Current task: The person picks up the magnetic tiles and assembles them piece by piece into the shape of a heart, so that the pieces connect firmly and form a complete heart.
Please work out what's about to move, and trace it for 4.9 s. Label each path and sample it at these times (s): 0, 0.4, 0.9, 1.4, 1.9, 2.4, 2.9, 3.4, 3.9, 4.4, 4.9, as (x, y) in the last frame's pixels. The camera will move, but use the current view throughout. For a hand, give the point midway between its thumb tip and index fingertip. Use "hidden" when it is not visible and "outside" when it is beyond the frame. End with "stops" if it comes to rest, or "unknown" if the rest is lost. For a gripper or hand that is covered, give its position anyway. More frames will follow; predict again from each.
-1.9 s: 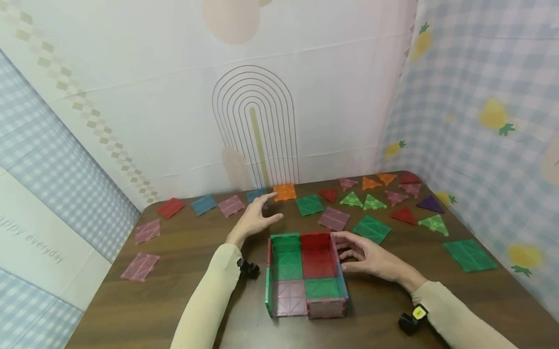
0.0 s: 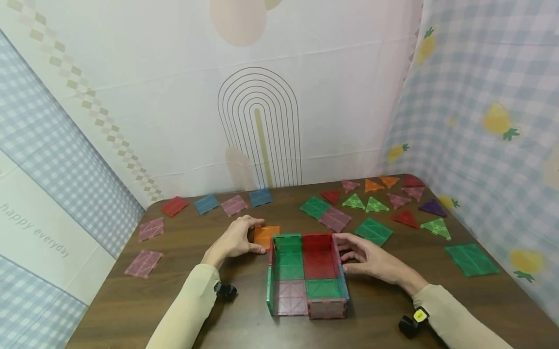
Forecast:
orange square tile: (266, 237) (254, 232) (256, 219) (281, 271) (288, 309) (289, 308) (280, 307) stops
left hand: (268, 236) (256, 230) (255, 222) (276, 273) (285, 310) (293, 281) (271, 274) (264, 271) stops
right hand: (338, 249) (339, 249) (339, 250) (339, 249) (339, 249) (339, 249) (341, 257) (331, 245) (328, 210) (327, 216) (328, 218)

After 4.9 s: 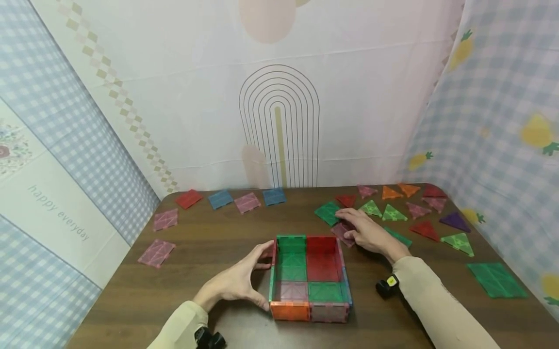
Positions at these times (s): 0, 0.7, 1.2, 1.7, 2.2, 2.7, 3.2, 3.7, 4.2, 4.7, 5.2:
pink square tile: (347, 234) (346, 235) (347, 235) (352, 238) (354, 238) (349, 221) (326, 233) (325, 246) stops
green square tile: (399, 238) (399, 238) (399, 238) (399, 238) (399, 238) (399, 238) (399, 238) (399, 238) (399, 238) (386, 240) (395, 246)
right hand: (342, 223) (340, 224) (340, 227) (347, 228) (352, 237) (351, 221) (329, 231) (325, 242) (345, 214) (378, 233) (388, 244)

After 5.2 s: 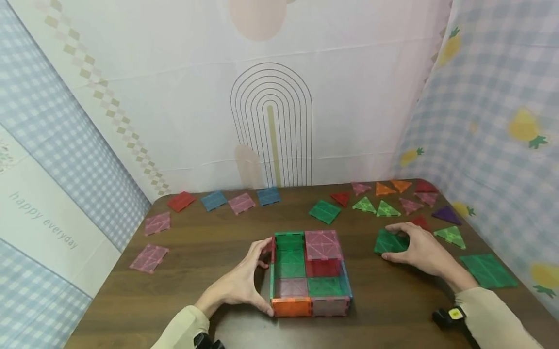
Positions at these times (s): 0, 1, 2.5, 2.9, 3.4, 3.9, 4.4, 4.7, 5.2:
green square tile: (392, 242) (327, 279) stops
green square tile: (488, 270) (488, 270) (481, 267) (467, 259) (392, 226) (313, 223) (284, 244) (290, 246) (289, 244)
right hand: (384, 240) (323, 277) (480, 264) (464, 251) (388, 225) (309, 224) (280, 243) (285, 247) (308, 212)

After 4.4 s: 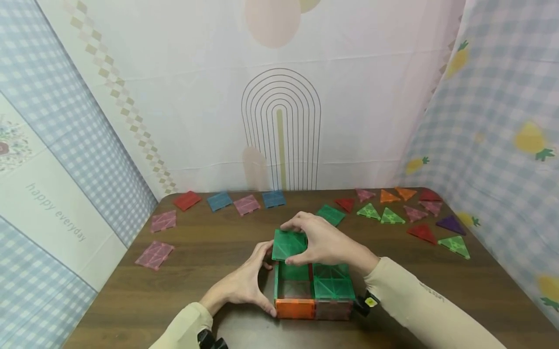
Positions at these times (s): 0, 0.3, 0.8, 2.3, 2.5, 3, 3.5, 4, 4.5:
green square tile: (331, 215) (331, 215) (331, 215) (340, 214) (332, 208) (299, 262) (294, 280) stops
right hand: (285, 245) (290, 249) (314, 215) (345, 213) (338, 209) (306, 258) (300, 278) (329, 254) (344, 274)

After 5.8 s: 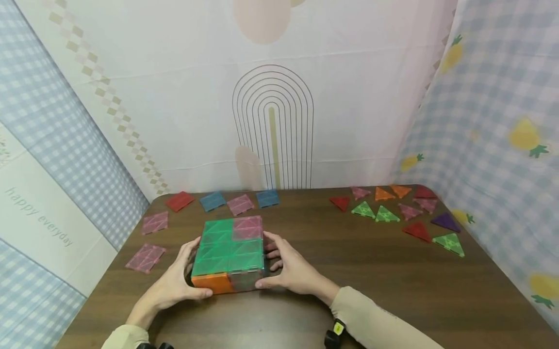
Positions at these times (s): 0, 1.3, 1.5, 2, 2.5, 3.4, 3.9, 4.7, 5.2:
lime green triangle tile: (362, 209) (362, 209) (362, 209) (362, 209) (362, 209) (366, 211) (344, 232) (330, 256) (321, 245)
lime green triangle tile: (385, 214) (385, 214) (385, 214) (385, 214) (385, 214) (385, 214) (385, 214) (381, 218) (372, 231)
left hand: (209, 261) (208, 227) (258, 222) (343, 220) (357, 219) (368, 224) (346, 241) (335, 251) (327, 246)
right hand: (262, 255) (380, 229) (390, 227) (391, 227) (391, 227) (392, 228) (390, 227) (377, 222) (370, 228)

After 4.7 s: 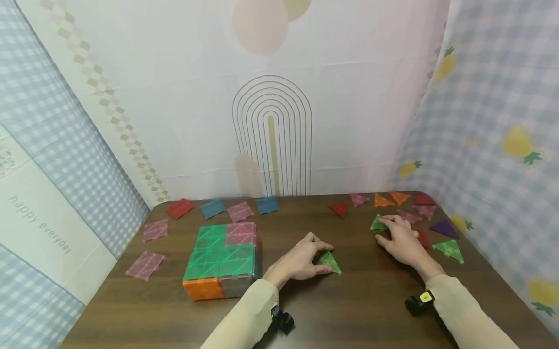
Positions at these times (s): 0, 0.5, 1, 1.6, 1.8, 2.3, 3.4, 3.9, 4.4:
lime green triangle tile: (328, 262) (320, 251) stops
lime green triangle tile: (379, 224) (370, 237) (365, 235) (335, 246) stops
lime green triangle tile: (450, 250) (450, 250) (450, 250) (450, 250) (450, 250) hidden (436, 251) (357, 257) (345, 251)
right hand: (376, 228) (368, 234) (361, 240) (333, 250) (341, 243) (412, 227) (427, 251) (359, 256) (346, 252)

